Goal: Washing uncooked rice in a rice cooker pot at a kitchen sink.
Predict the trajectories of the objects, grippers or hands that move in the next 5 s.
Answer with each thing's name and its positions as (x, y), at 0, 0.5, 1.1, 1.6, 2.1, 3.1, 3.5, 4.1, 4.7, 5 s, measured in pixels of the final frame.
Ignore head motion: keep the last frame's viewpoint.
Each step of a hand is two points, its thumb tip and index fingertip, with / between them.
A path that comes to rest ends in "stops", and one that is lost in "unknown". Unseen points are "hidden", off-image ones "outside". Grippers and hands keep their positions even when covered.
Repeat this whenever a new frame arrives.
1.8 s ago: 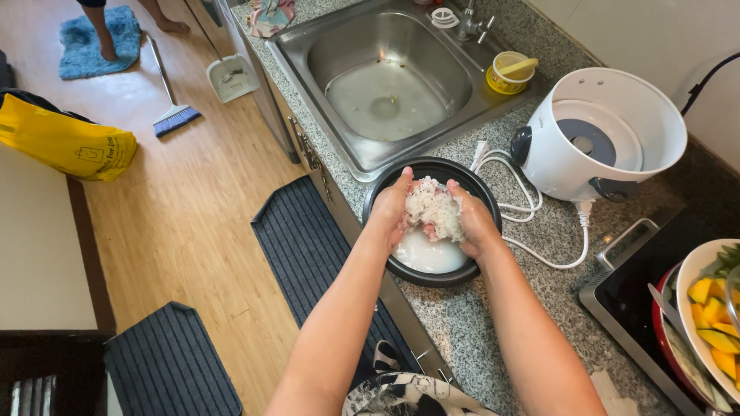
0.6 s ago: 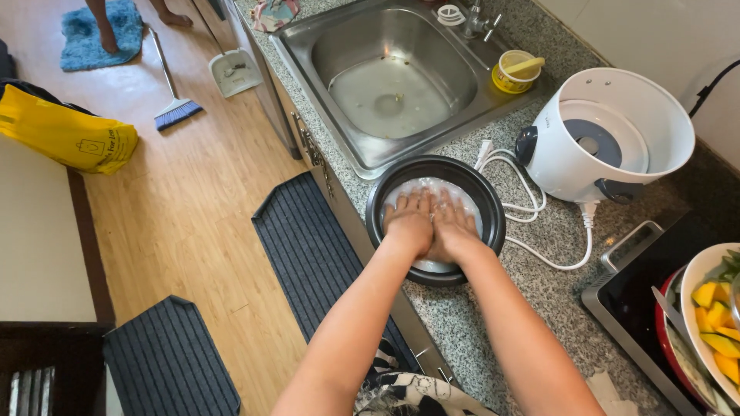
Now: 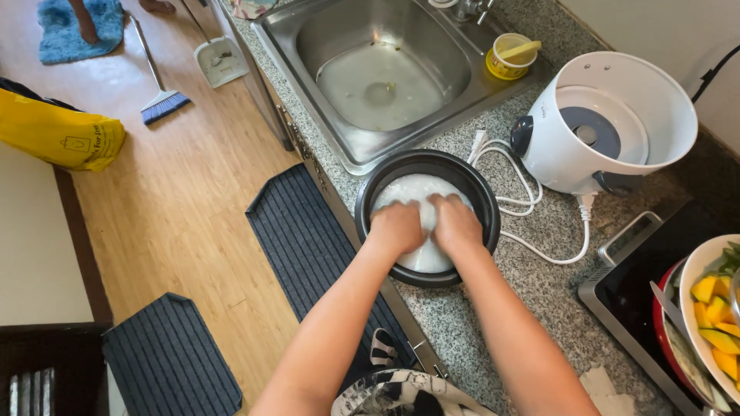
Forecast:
left hand: (423, 231)/(409, 210) (435, 257)/(439, 232) (399, 255)/(401, 231) (428, 226)/(433, 214) (411, 218)/(413, 202) (417, 215)/(423, 198) (420, 225)/(426, 206) (419, 206)/(427, 199) (426, 190)/(409, 206) (417, 202)/(417, 196)
right hand: (444, 229)/(429, 199) (453, 202)/(434, 182) (428, 243)/(429, 198) (451, 213)/(436, 185) (443, 222)/(430, 197) (446, 217)/(434, 194) (445, 221)/(435, 203) (445, 216)/(430, 190) (418, 233)/(422, 215) (438, 218)/(432, 198)

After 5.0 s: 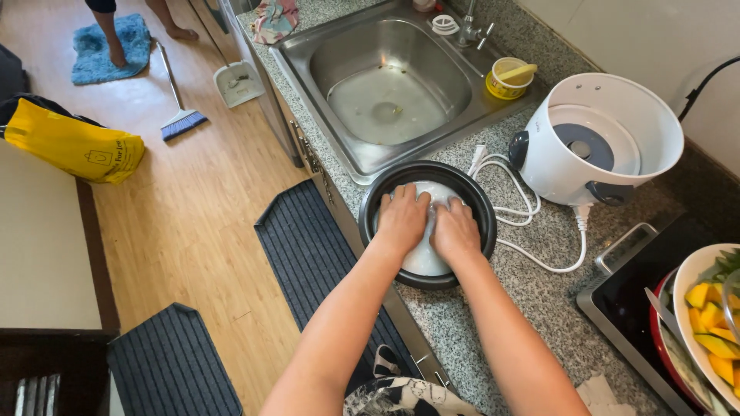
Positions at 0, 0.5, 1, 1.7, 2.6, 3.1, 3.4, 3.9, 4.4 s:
left hand: (422, 209)/(422, 204) (419, 205)/(415, 210) (419, 204)/(421, 196) (412, 207)/(411, 200) (431, 199)/(420, 211) (420, 200)/(423, 197) (431, 198)/(423, 198) (426, 217)/(430, 216) (441, 223)/(462, 211)
right hand: (441, 226)/(436, 206) (433, 227)/(430, 198) (427, 232)/(429, 201) (436, 231)/(430, 214) (412, 242)/(422, 200) (416, 252)/(411, 219) (438, 205)/(442, 198) (467, 222)/(469, 220) (467, 230)/(466, 214)

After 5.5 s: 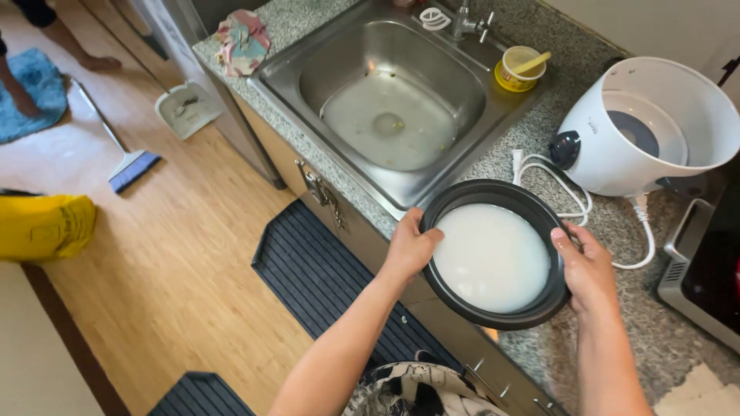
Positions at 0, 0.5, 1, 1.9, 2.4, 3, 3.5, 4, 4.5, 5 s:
black rice cooker inner pot: (495, 254) (414, 188) (350, 134) (339, 122) (341, 123) (334, 118) (343, 119) stops
uncooked white rice: hidden hidden hidden (329, 123) (331, 124) (326, 118) (336, 119) (348, 121) (351, 120) (354, 120)
left hand: (441, 229)/(433, 220) (358, 188)/(356, 172) (302, 134)/(296, 124) (296, 96)/(289, 90) (294, 93)/(287, 89) (291, 86)/(287, 82) (301, 80)/(298, 81) (313, 77)/(303, 85) (319, 74)/(302, 87) (322, 73)/(305, 88)
right hand: (556, 231)/(560, 224) (487, 155)/(478, 150) (413, 108)/(395, 122) (383, 138)/(377, 145) (383, 143)/(375, 149) (377, 135)/(371, 141) (384, 138)/(380, 144) (388, 145)/(383, 150) stops

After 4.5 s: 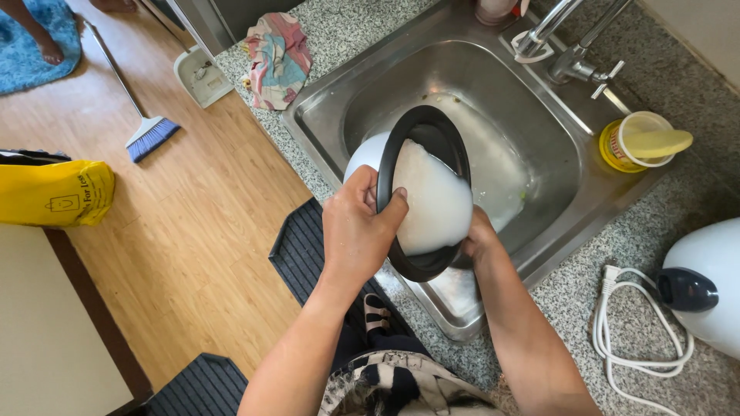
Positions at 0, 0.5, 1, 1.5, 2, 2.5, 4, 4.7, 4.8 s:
black rice cooker inner pot: (416, 192) (416, 192) (418, 193) (416, 199) (411, 200) (411, 201) (412, 187) (492, 196) (487, 197)
uncooked white rice: (421, 194) (425, 196) (429, 196) (428, 204) (427, 207) (430, 210) (414, 192) (494, 197) (487, 197)
left hand: (403, 191)/(377, 204) (408, 193)/(381, 207) (416, 193)/(386, 209) (415, 190)/(388, 210) (410, 186)/(389, 210) (414, 188)/(398, 211) (364, 203)/(348, 205) (440, 230)/(449, 227) (439, 229)/(446, 216)
right hand: (448, 202)/(441, 202) (448, 201)/(439, 201) (445, 203)/(432, 204) (439, 207)/(430, 208) (443, 200)/(434, 202) (445, 195)/(434, 194) (479, 174)/(485, 184) (565, 166)/(570, 173) (563, 164)/(563, 179)

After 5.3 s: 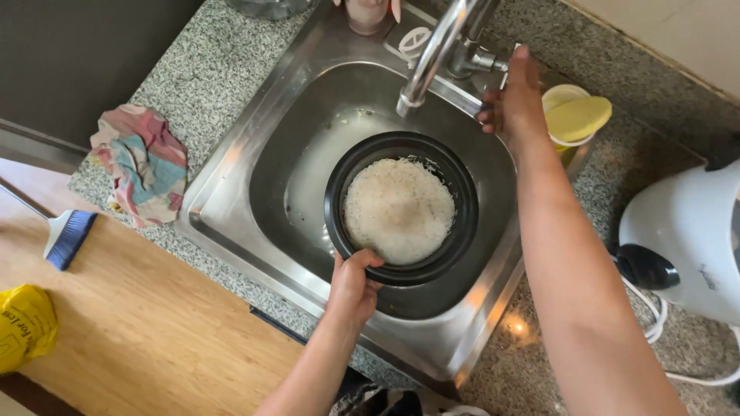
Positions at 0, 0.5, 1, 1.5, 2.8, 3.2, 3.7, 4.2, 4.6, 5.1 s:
black rice cooker inner pot: (400, 208) (393, 207) (389, 198) (392, 190) (385, 185) (395, 186) (389, 188) (383, 185) (381, 186) (390, 188)
uncooked white rice: (399, 210) (392, 208) (386, 201) (378, 194) (382, 181) (381, 190) (376, 191) (371, 189) (368, 188) (384, 181)
left hand: (377, 257)/(363, 235) (377, 256)/(365, 236) (373, 249)/(357, 226) (376, 240)/(356, 210) (372, 235)/(356, 212) (376, 238)/(360, 214) (373, 238)/(355, 211) stops
right hand: (520, 49)/(516, 53) (508, 75)/(506, 67) (502, 93)/(516, 74) (393, 171)/(385, 148) (381, 223)/(364, 200) (375, 180)/(365, 154) (411, 188)/(416, 179) (408, 189)/(408, 174) (393, 190)/(397, 166) (371, 208)/(355, 192)

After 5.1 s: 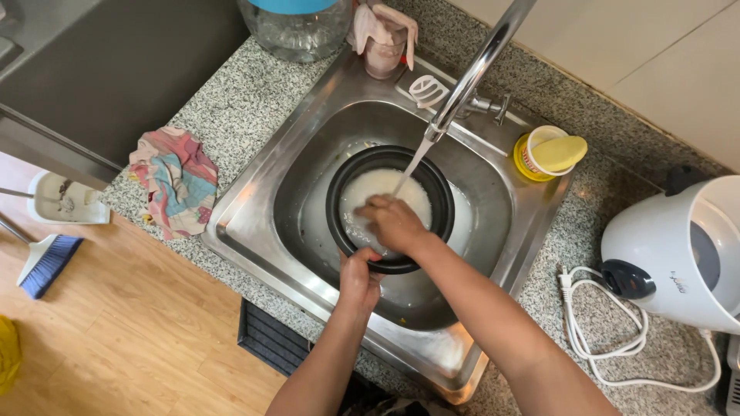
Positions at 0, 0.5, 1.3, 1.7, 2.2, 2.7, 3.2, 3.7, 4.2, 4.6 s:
uncooked white rice: (384, 202) (394, 206) (383, 214) (399, 208) (386, 213) (387, 212) (388, 211) (393, 213) stops
right hand: (371, 228)/(356, 212) (369, 235)/(353, 219) (404, 202)/(381, 176) (379, 231)/(355, 198) (412, 230)/(395, 222) (428, 168)/(425, 157) (470, 138)/(484, 120) (489, 123)/(516, 100) (497, 118)/(516, 99) (498, 115)/(513, 97)

